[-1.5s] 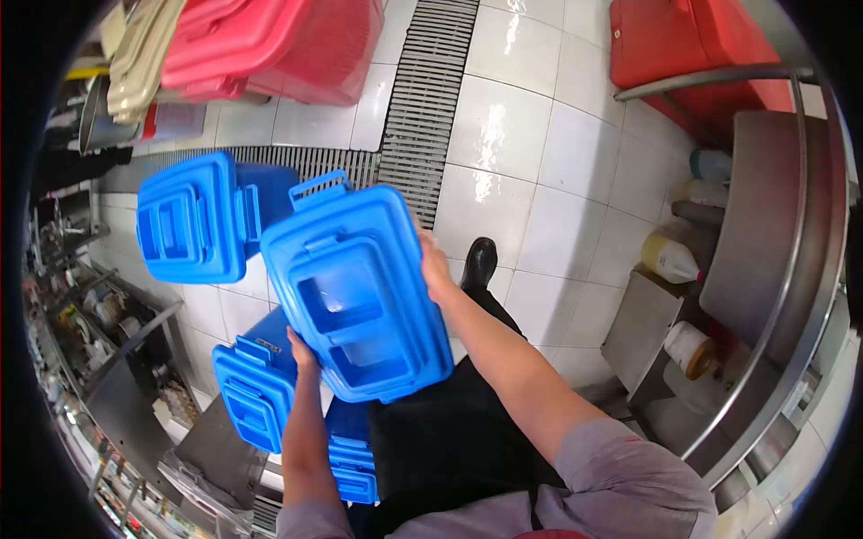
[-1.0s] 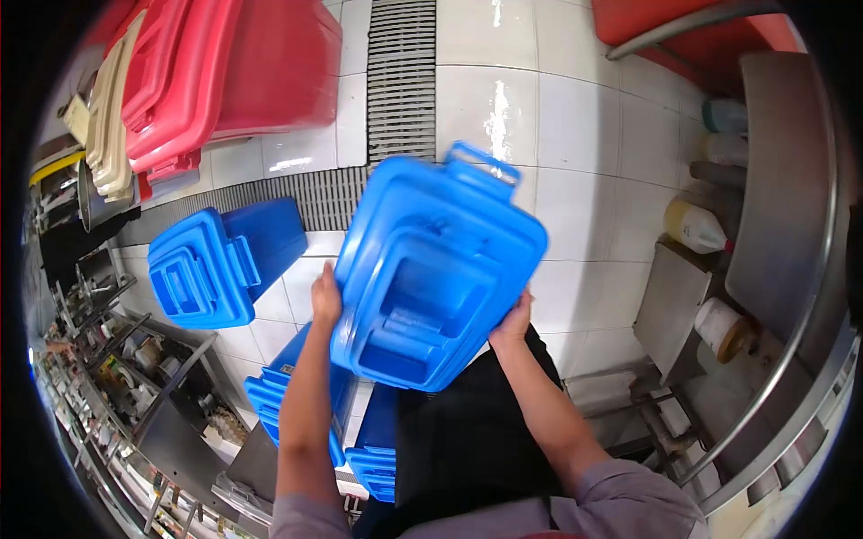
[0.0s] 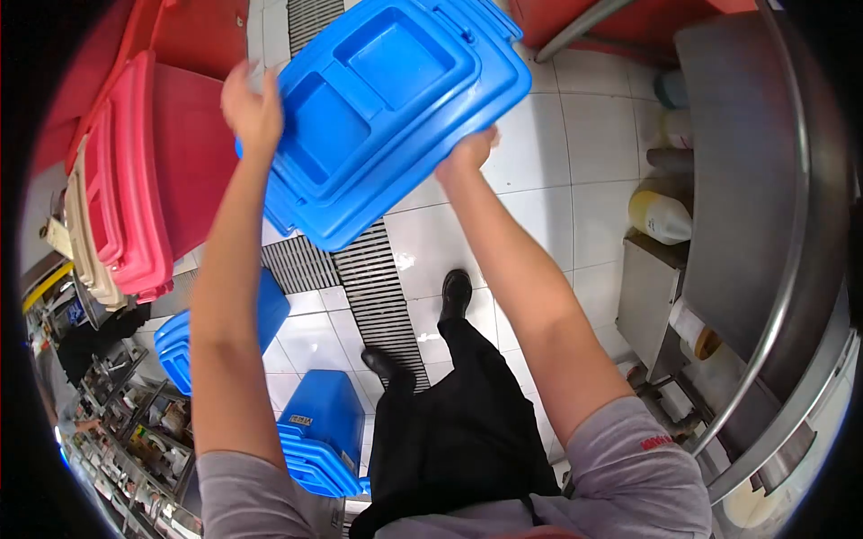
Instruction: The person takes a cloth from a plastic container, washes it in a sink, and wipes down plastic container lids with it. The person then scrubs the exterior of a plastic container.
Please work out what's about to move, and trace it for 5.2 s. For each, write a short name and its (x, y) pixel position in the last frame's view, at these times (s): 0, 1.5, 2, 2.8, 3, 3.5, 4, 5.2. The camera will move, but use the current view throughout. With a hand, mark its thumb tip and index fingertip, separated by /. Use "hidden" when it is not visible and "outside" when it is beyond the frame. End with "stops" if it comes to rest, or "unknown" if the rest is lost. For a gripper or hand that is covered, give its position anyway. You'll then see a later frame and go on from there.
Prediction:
blue lidded iodized salt container: (378, 115) (404, 131) (396, 131) (425, 103) (367, 106) stops
beige cloth: (492, 137) outside outside outside (214, 89) (229, 217) (303, 222) (382, 451)
left hand: (269, 74)/(253, 70) (280, 220)/(298, 212) (291, 241)/(310, 246) (282, 268)/(303, 254) (297, 296)/(314, 282) (344, 367)/(356, 357) (340, 425)/(351, 418) (200, 398)/(205, 394)
right hand: (491, 118)/(471, 112) outside outside outside (223, 95)/(220, 99) (246, 228)/(247, 224) (306, 227)/(314, 216) (372, 458)/(382, 443)

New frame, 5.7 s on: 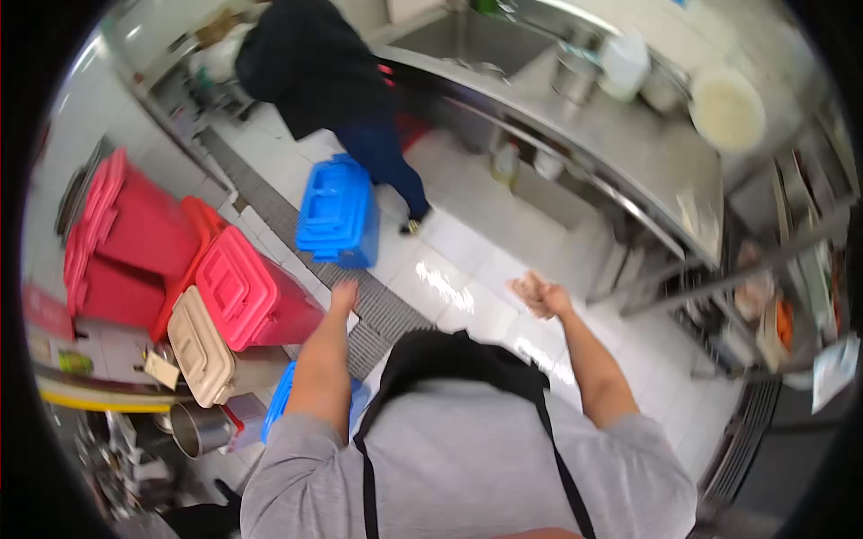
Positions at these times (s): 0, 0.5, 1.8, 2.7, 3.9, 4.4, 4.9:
blue lidded iodized salt container: (338, 212) (338, 212) (333, 202) (303, 193) (292, 185) stops
beige cloth: (530, 294) (560, 326) (337, 163) hidden (224, 284) stops
left hand: (354, 281)/(354, 284) (359, 239)/(360, 243) (317, 257)/(324, 253) (265, 235)/(271, 232) (214, 269)/(215, 277) (300, 185)/(301, 192) (317, 202)/(314, 211)
right hand: (537, 292)/(537, 299) (556, 311)/(556, 311) (336, 156)/(340, 163) (317, 141)/(321, 148) (323, 136)/(323, 133) (573, 54)/(579, 55) (597, 83)/(599, 78)

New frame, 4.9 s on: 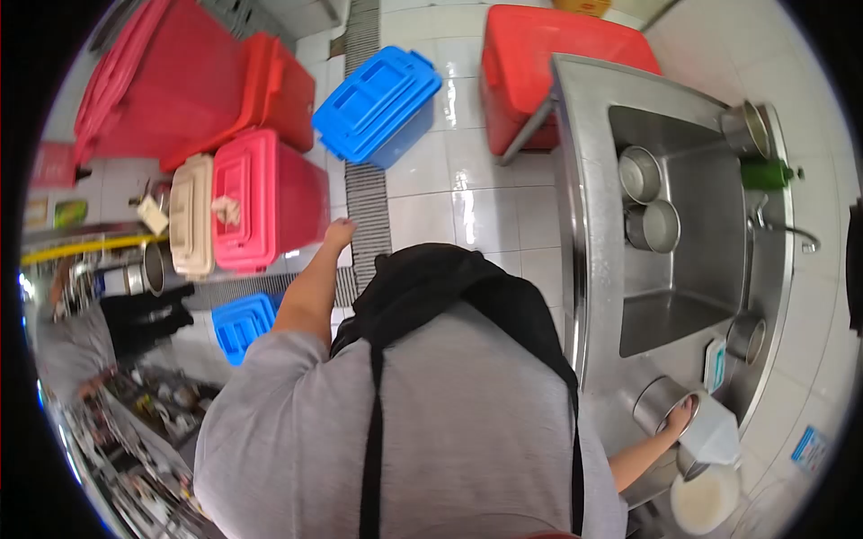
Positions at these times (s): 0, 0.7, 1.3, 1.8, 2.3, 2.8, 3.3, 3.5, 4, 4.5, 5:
green scrubbing sponge: hidden (689, 274) (401, 135) (402, 140) (390, 163) (413, 117) (406, 142) (430, 118) (430, 140) (411, 155) (417, 142)
left hand: (355, 226)/(350, 224) (304, 200)/(305, 200) (385, 95)/(382, 84) (396, 100)/(385, 96) (394, 98)/(381, 95) (398, 90)/(385, 85) (418, 81)/(398, 72) (417, 90)/(398, 84) (400, 120)/(394, 106) (390, 103)/(374, 93) (401, 104)/(385, 98)
right hand: (680, 403)/(690, 396) (711, 289)/(710, 227) (412, 132)/(414, 128) (402, 142)/(411, 139) (392, 159)/(397, 160) (410, 122)/(416, 115) (402, 141)/(412, 139) (425, 123)/(436, 121) (432, 135)/(436, 132) (409, 151)/(415, 147) (418, 140)/(427, 137)

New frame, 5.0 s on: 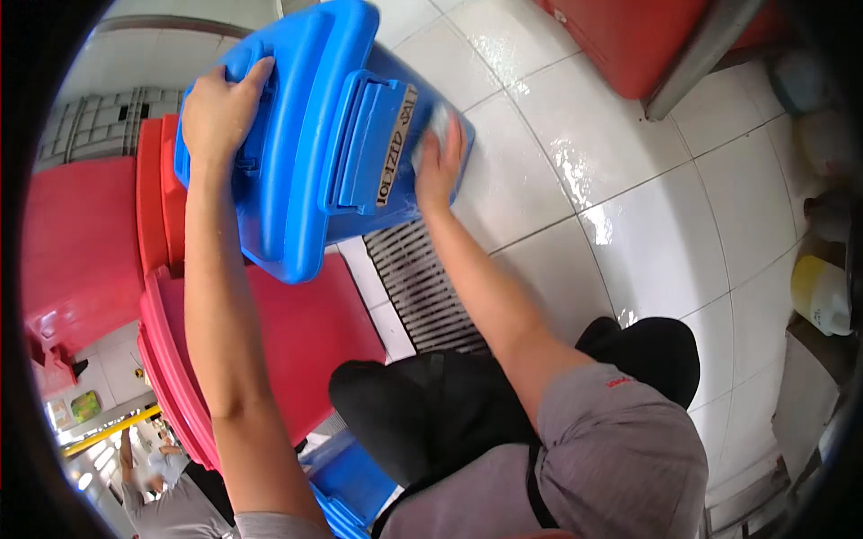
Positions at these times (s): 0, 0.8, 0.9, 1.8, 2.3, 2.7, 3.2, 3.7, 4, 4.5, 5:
blue lidded iodized salt container: (328, 141) (309, 131) (303, 129) (309, 124) (307, 134) (309, 130) (305, 126) (317, 113) (342, 107) (328, 130) (312, 147)
green scrubbing sponge: (436, 137) (418, 192) (371, 181) (400, 160) (422, 147) (392, 177) (317, 94) (351, 88) (476, 146) (453, 166) (408, 193)
left hand: (269, 61)/(233, 82) (207, 79)/(206, 67) (213, 73)/(212, 69) (244, 62)/(214, 83) (241, 67)/(210, 87) (241, 65)/(210, 87) (239, 64)/(212, 67) (263, 1)/(221, 22) (280, 46)/(236, 49) (198, 128)/(207, 143) (196, 136)/(208, 128)
right hand: (436, 132)/(456, 112) (407, 189)/(422, 168) (369, 187)/(388, 163) (404, 156)/(413, 146) (411, 149)/(418, 141) (387, 177)/(401, 161) (315, 113)/(317, 86) (349, 107)/(366, 78) (460, 135)/(473, 128) (433, 177)/(452, 153) (373, 211)/(389, 193)

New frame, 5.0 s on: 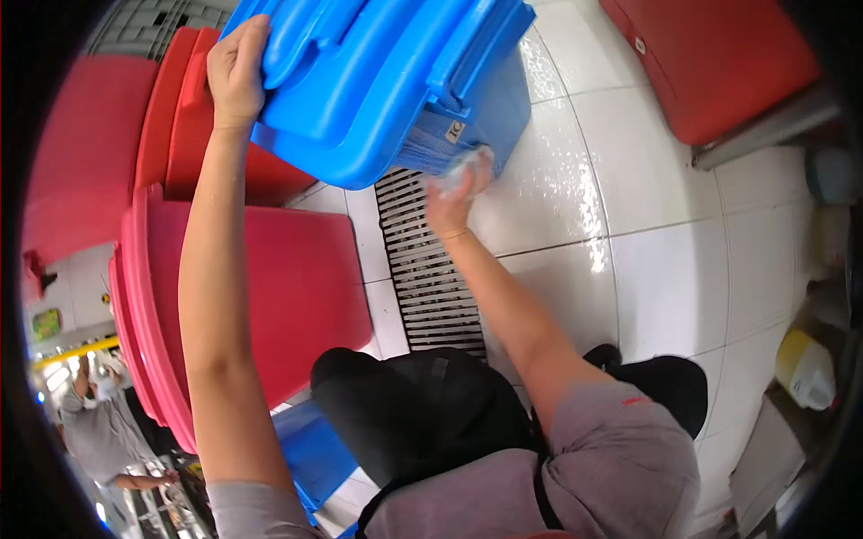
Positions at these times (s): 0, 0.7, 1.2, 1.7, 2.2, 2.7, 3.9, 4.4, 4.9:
blue lidded iodized salt container: (388, 84) (383, 95) (376, 83) (374, 83) (374, 93) (374, 76) (400, 59) (394, 78) (341, 102)
green scrubbing sponge: (467, 168) (436, 168) (439, 169) (446, 171) (439, 167) (502, 143) (512, 135) (529, 124) (391, 124)
left hand: (259, 24)/(273, 25) (255, 23)/(255, 56) (258, 25)/(254, 57) (257, 25)/(254, 58) (259, 26)/(259, 56) (259, 23)/(255, 54) outside outside (234, 85)/(239, 96)
right hand: (421, 177)/(449, 162) (420, 176)/(416, 177) (423, 176)/(418, 171) (426, 172)/(428, 174) (424, 171)/(426, 169) (501, 134)/(506, 121) (489, 123)/(508, 110) (511, 127)/(533, 122) (408, 134)/(419, 116)

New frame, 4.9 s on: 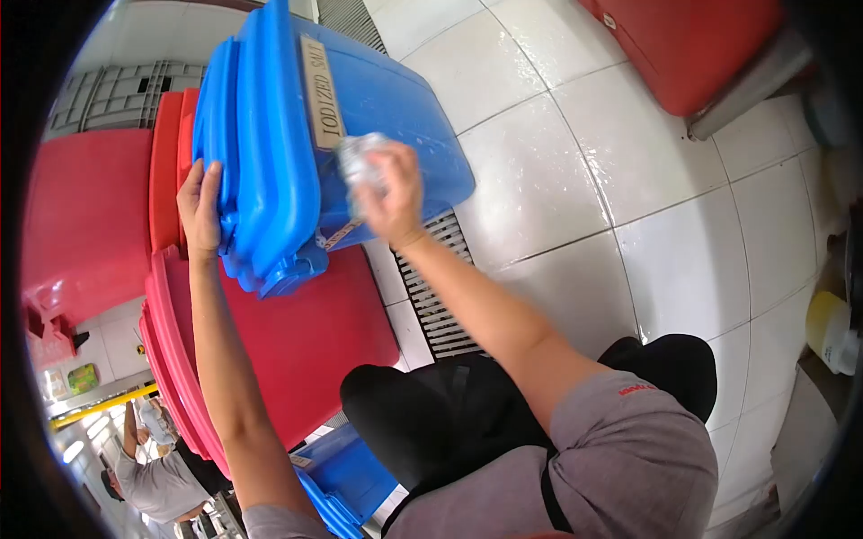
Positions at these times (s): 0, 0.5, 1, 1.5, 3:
blue lidded iodized salt container: (324, 146) (300, 171) (307, 172) (299, 166) (119, 376)
green scrubbing sponge: (364, 166) (343, 184) (404, 172) (368, 111) outside
left hand: (215, 161)/(223, 168) (223, 185)/(220, 202) (220, 185)/(220, 201) (220, 185)/(223, 194) outside
right hand: (382, 172)/(389, 153) (351, 196)/(353, 172) (404, 178)/(406, 168) (366, 121)/(372, 109) outside

